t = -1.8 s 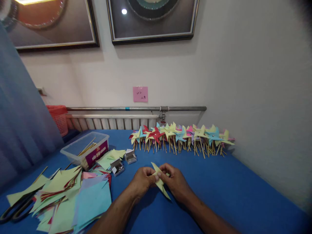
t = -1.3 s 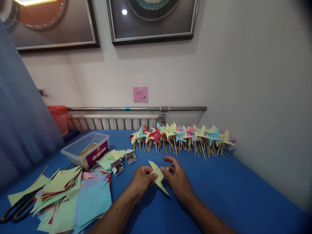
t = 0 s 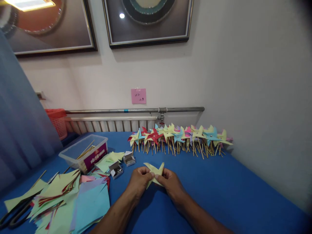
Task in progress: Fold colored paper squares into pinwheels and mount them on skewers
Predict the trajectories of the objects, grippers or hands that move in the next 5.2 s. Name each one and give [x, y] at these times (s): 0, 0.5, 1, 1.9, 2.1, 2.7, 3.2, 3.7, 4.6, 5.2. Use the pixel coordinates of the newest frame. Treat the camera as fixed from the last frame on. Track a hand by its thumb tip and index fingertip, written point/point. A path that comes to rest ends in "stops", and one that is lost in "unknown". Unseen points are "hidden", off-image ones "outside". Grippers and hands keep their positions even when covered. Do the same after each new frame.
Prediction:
left hand: [157, 172]/[151, 177] [148, 168]/[153, 161] [150, 172]/[157, 165] [147, 169]/[151, 165] [155, 170]/[153, 172] [153, 167]/[150, 171] [114, 152]/[116, 155] [115, 169]/[117, 170] [115, 166]/[116, 168] [114, 164]/[117, 163]
right hand: [153, 174]/[152, 171] [156, 172]/[154, 172] [157, 173]/[154, 172] [156, 171]/[156, 172] stops

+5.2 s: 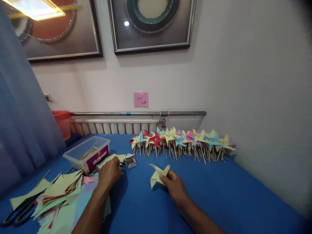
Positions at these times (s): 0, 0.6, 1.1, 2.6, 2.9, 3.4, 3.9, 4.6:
pale yellow paper pinwheel: [159, 175] [162, 170] [160, 172] [163, 170] [161, 172] [160, 174] stops
small metal thumbtack: hidden [149, 178] hidden hidden hidden [157, 177] stops
left hand: [116, 166]/[118, 165] [149, 177]/[148, 175] [157, 177]/[152, 179] [147, 172]/[147, 175] [150, 171]/[151, 174] [156, 176]/[156, 180] stops
right hand: [158, 173]/[157, 172] [163, 170]/[163, 169] [160, 171]/[160, 170] [161, 169]/[163, 169] [159, 170]/[159, 170] [156, 174]/[156, 171] stops

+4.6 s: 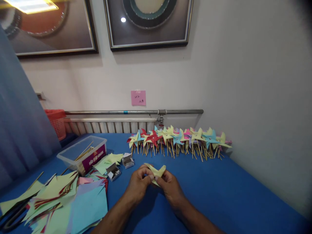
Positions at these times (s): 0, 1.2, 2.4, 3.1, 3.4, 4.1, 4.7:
pale yellow paper pinwheel: [156, 174] [156, 175] [156, 176] [155, 177] [154, 178] [154, 179] [151, 183]
left hand: [155, 176]/[154, 180] [152, 175]/[152, 179] [152, 175]/[149, 177] [155, 177]/[150, 179] [155, 179]/[152, 179] [154, 179]/[152, 180] [107, 144]/[108, 143]
right hand: [153, 175]/[151, 170] [152, 176]/[154, 175] [152, 175]/[152, 171] [152, 176]/[151, 176] [151, 177]/[150, 176] [152, 177]/[152, 175] [150, 180]/[151, 180]

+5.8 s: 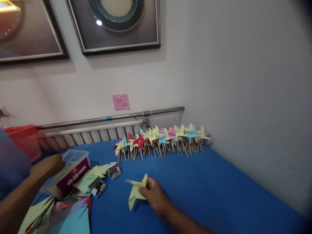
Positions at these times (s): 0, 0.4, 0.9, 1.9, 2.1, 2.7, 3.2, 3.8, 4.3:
pale yellow paper pinwheel: [138, 190] [143, 181] [149, 172] stops
wooden skewer: hidden [122, 168] [138, 185] stops
left hand: [64, 158]/[63, 162] [120, 172]/[124, 171] [139, 182]/[139, 189] [140, 184]/[139, 190] [139, 185]/[139, 190] stops
right hand: [136, 188]/[138, 186] [142, 178]/[144, 176] [147, 171]/[150, 169] [146, 172]/[151, 170] [147, 172]/[151, 170] [146, 173]/[150, 171] stops

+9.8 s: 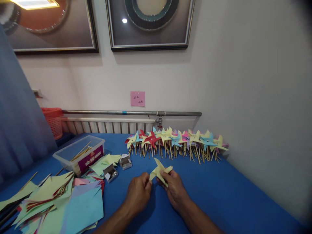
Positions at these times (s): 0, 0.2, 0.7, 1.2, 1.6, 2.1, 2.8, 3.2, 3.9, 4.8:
pale yellow paper pinwheel: [160, 171] [160, 170] [160, 170] [159, 170] [160, 170] [160, 170] [160, 170] [161, 170] [149, 161] [149, 161]
left hand: [149, 181]/[148, 187] [149, 181]/[148, 186] [149, 182]/[148, 187] [149, 183]/[148, 187] [149, 183]/[149, 187] [149, 182]/[148, 187] [150, 183]/[148, 187] [151, 183]/[149, 187] [152, 174]/[146, 179] [152, 177]/[146, 179]
right hand: [158, 169]/[161, 169] [158, 169]/[161, 169] [157, 169]/[161, 168] [157, 169]/[161, 168] [157, 169]/[161, 168] [157, 169]/[161, 168] [157, 169]/[161, 168] [158, 168]/[162, 167] [159, 165]/[159, 172] [158, 168]/[159, 163]

